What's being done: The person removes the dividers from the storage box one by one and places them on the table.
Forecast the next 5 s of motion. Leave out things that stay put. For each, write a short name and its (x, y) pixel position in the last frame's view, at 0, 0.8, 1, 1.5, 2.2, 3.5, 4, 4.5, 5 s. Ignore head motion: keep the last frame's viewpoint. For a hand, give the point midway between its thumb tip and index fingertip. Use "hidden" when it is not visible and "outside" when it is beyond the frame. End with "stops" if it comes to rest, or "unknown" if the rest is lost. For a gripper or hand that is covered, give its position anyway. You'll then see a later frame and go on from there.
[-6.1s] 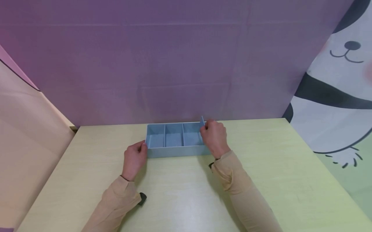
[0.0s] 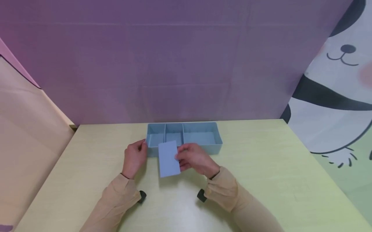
light blue plastic divider: (169, 159) (162, 169) (161, 171) (160, 172) (159, 174) (158, 175) (157, 175) stops
right hand: (176, 156) (170, 167) (168, 168) (167, 170) (165, 171) (166, 173) (167, 173) stops

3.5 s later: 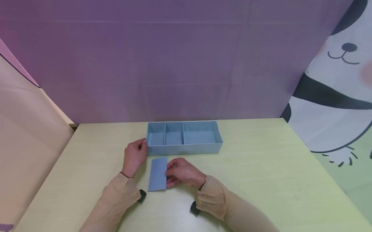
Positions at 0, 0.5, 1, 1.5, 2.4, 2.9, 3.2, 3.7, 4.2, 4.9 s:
right hand: (166, 173) (167, 172) (167, 172) (169, 171) (170, 164) (173, 159) (176, 155) (177, 151) (179, 146) (181, 141)

